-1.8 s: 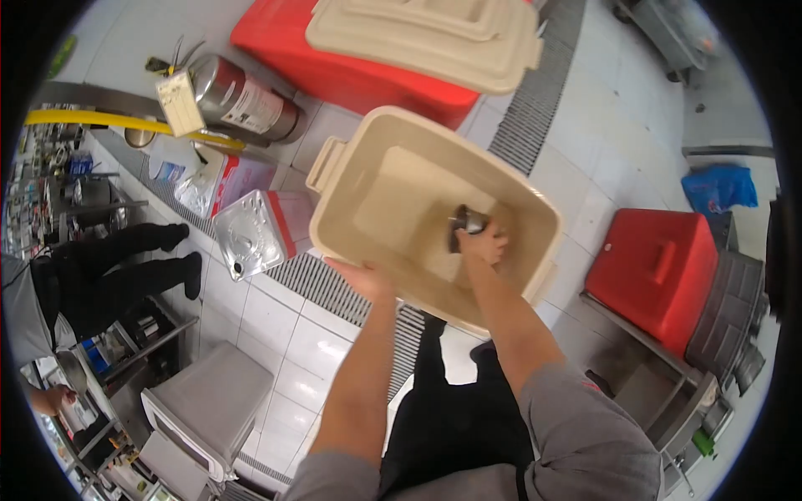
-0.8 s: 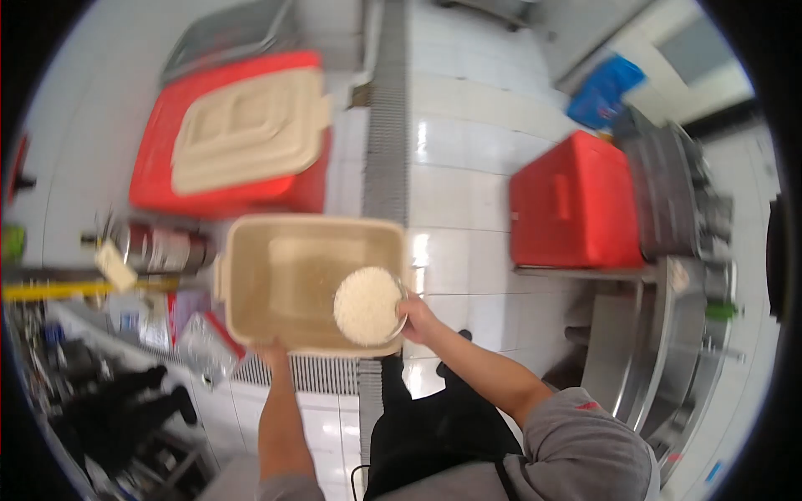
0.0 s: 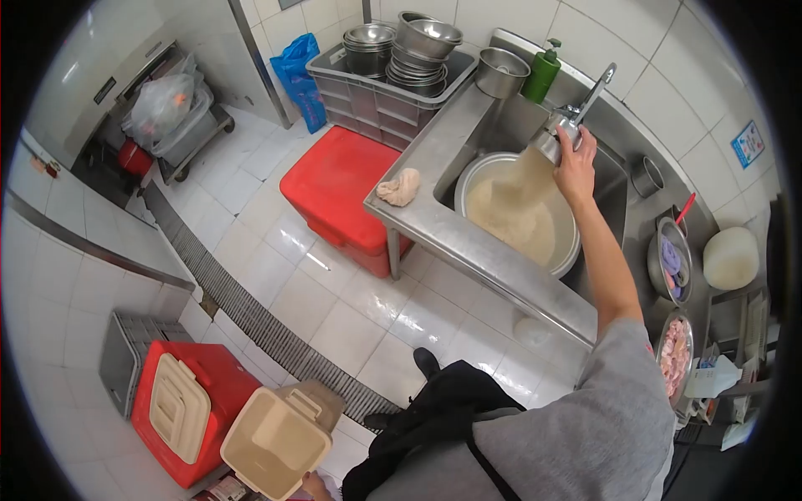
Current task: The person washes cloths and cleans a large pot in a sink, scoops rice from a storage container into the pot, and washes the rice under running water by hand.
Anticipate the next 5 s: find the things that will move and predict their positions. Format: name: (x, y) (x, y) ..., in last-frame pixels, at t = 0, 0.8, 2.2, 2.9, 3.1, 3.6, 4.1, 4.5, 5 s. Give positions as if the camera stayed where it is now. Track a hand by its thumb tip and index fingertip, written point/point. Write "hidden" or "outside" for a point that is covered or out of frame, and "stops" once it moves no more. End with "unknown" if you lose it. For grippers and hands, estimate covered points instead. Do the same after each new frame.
steel measuring cup: (555, 138) (288, 403) (298, 422) (550, 132) (563, 138) (517, 206) stops
left hand: (317, 472)/(313, 473) (296, 483)/(293, 497) (303, 489)/(302, 492) (337, 455)/(338, 458) (320, 447)/(315, 446) (346, 467)/(338, 467) (373, 466)/(372, 468) (355, 485)/(353, 486) (324, 475)/(329, 479)
right hand: (565, 160)/(557, 127) (274, 422)/(269, 412) (279, 428)/(269, 417) (567, 153)/(566, 124) (577, 157)/(573, 134) (543, 151)/(542, 149) (522, 180)/(521, 179) (362, 119)/(356, 105) (187, 397)/(179, 395)

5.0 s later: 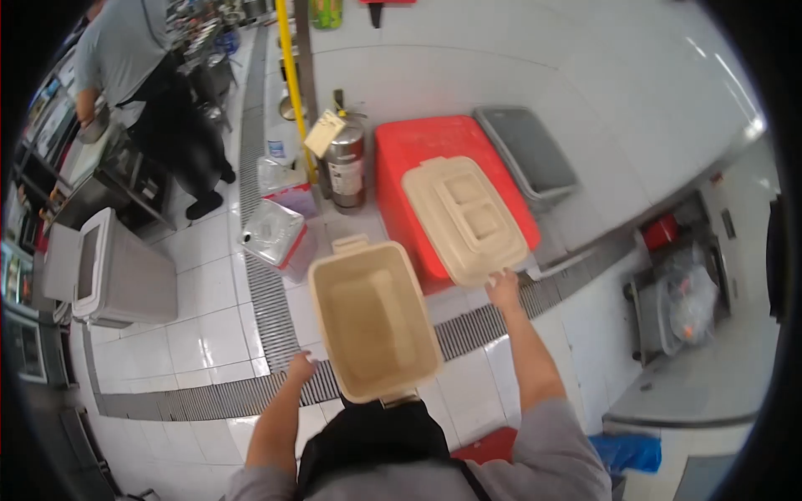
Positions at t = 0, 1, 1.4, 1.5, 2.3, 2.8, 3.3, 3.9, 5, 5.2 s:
beige plastic rice bin: (372, 321) (334, 276) (364, 261) (362, 256) (381, 260) stops
beige plastic lid: (464, 218) (396, 254) (363, 248) (358, 241) (361, 245) (401, 282) stops
left hand: (318, 363)/(309, 355) (338, 308)/(327, 307) (324, 282)/(324, 291) (324, 278)/(318, 285) (364, 237)/(371, 232) (452, 479)/(461, 474) outside outside outside outside
right hand: (488, 287)/(494, 275) (393, 238)/(385, 229) (353, 236)/(344, 228) (350, 228)/(343, 218) (384, 427)/(396, 426) outside outside unknown

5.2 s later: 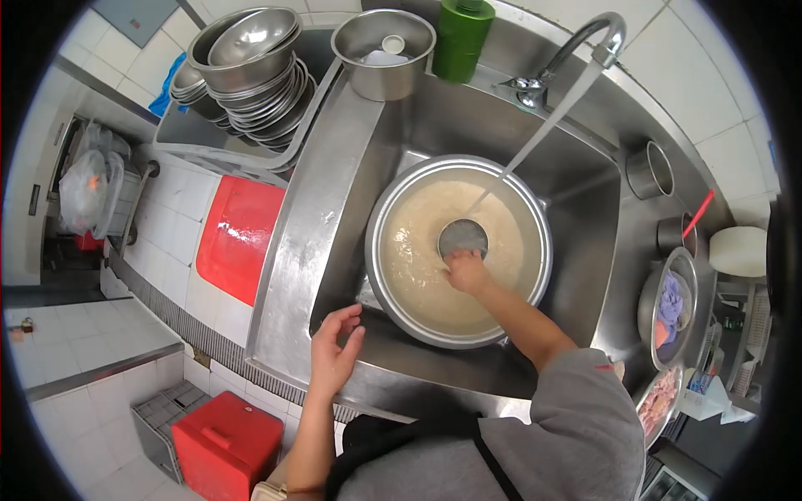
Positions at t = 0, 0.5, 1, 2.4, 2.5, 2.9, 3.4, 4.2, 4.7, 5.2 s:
steel measuring cup: (462, 240) (456, 225) (493, 209) (479, 180) (475, 190) (459, 194) (441, 167) (455, 182) (447, 223) (628, 208)
left hand: (363, 330)/(359, 309) (430, 241)/(427, 224) (497, 175)/(480, 176) (476, 166)/(456, 162) (478, 174)/(454, 167) (465, 183)/(439, 169) (441, 189)/(447, 151) (444, 186)/(423, 155) (498, 178)/(482, 157) (471, 195)/(465, 182)
right hand: (448, 262)/(453, 258) (448, 190)/(455, 189) (521, 200)/(511, 200) (457, 198)/(458, 203) (467, 212)/(471, 215) (463, 217)/(455, 213) (476, 160)/(472, 165) (462, 213)/(461, 200) (463, 184)/(461, 184) (618, 219)/(625, 227)

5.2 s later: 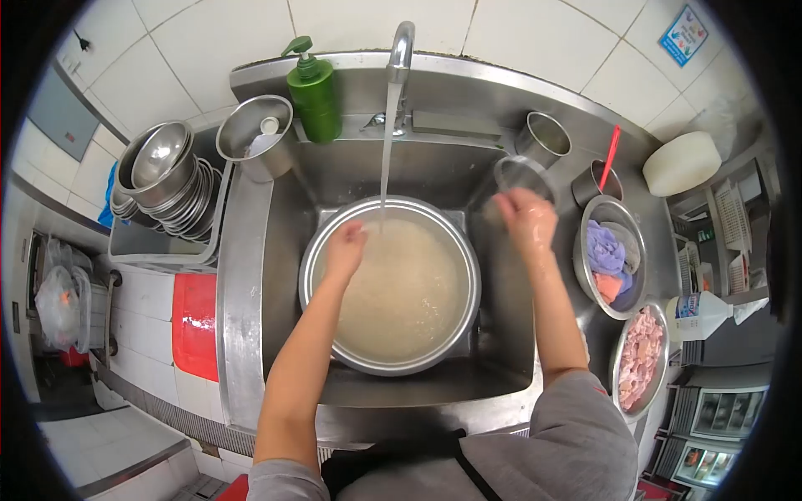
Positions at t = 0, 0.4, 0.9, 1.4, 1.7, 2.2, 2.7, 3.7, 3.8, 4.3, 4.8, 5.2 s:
steel measuring cup: (521, 185) (560, 191) stops
left hand: (361, 235)/(355, 226) (311, 307)/(308, 323) stops
right hand: (498, 203)/(510, 206) (483, 185)/(488, 172) (317, 251)/(313, 234) (407, 240)/(400, 231) (411, 283)/(424, 274) (362, 331)/(358, 309) (401, 277)/(410, 256) (393, 285)/(396, 268) (396, 302)/(400, 287) (418, 298)/(426, 290) (357, 249)/(358, 247) (372, 328)/(372, 316)

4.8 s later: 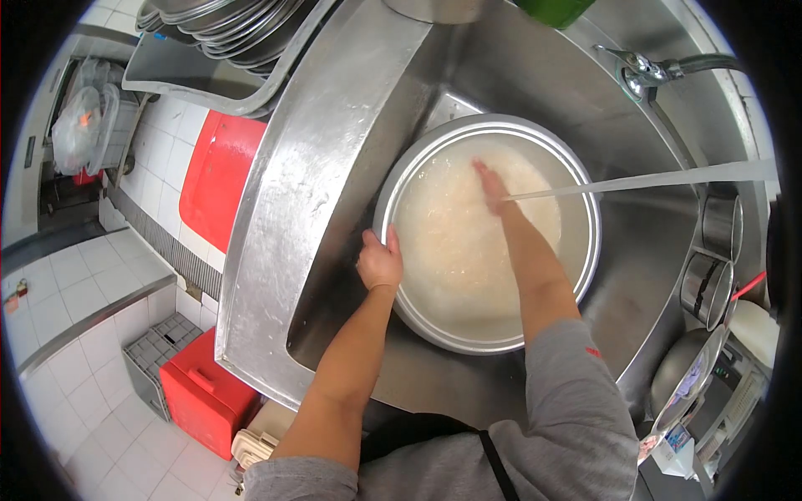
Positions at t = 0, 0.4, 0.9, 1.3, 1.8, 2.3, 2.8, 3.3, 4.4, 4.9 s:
left hand: (391, 228)/(374, 237) (391, 228)/(373, 237) (394, 230)/(374, 217) (409, 249)/(417, 215) (424, 256)/(432, 239) (450, 211)/(461, 186) (446, 255)/(431, 250) (451, 213)/(451, 195) (570, 171)/(557, 150) (595, 128)/(614, 149)
right hand: (474, 167)/(472, 163) (439, 265)/(445, 248) (439, 232)/(437, 211) (515, 221)/(531, 207) (437, 287)/(456, 269) (513, 218)/(524, 208) (467, 277)/(488, 273) (457, 220)/(463, 218) (540, 136)/(530, 134) (623, 132)/(611, 123)

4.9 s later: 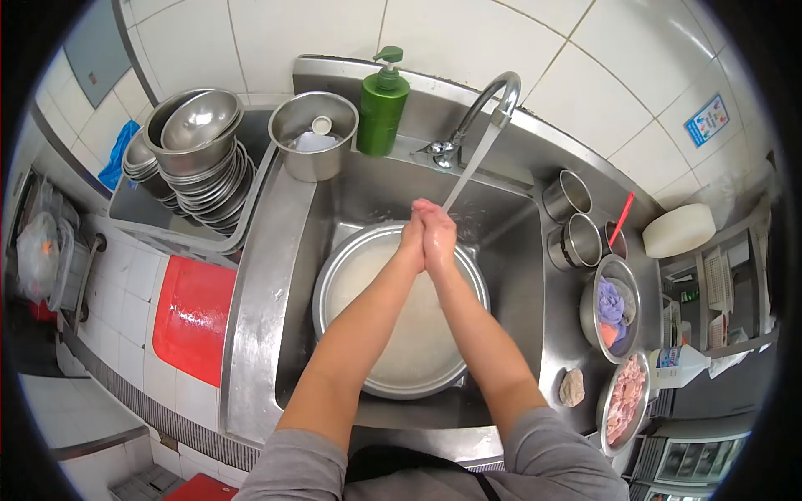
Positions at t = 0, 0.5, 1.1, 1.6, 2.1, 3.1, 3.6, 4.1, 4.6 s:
large metal pot: (401, 308) (401, 308) (399, 307) (405, 313) (410, 302) (414, 290) stops
left hand: (415, 204)/(435, 208) (420, 284)/(424, 275) (351, 373)/(351, 374) (351, 381)/(363, 374) (352, 351)/(367, 343) (358, 326)/(373, 318) (359, 310)/(376, 303) (360, 302)/(377, 296) (361, 292)/(377, 286)
right hand: (421, 198)/(417, 197) (408, 134)/(412, 136) (440, 394)/(432, 383) (462, 387)/(456, 378) (473, 360)/(466, 353) (480, 336)/(472, 326) (487, 324)/(478, 314) (490, 315)/(479, 305) (491, 303)/(481, 296)

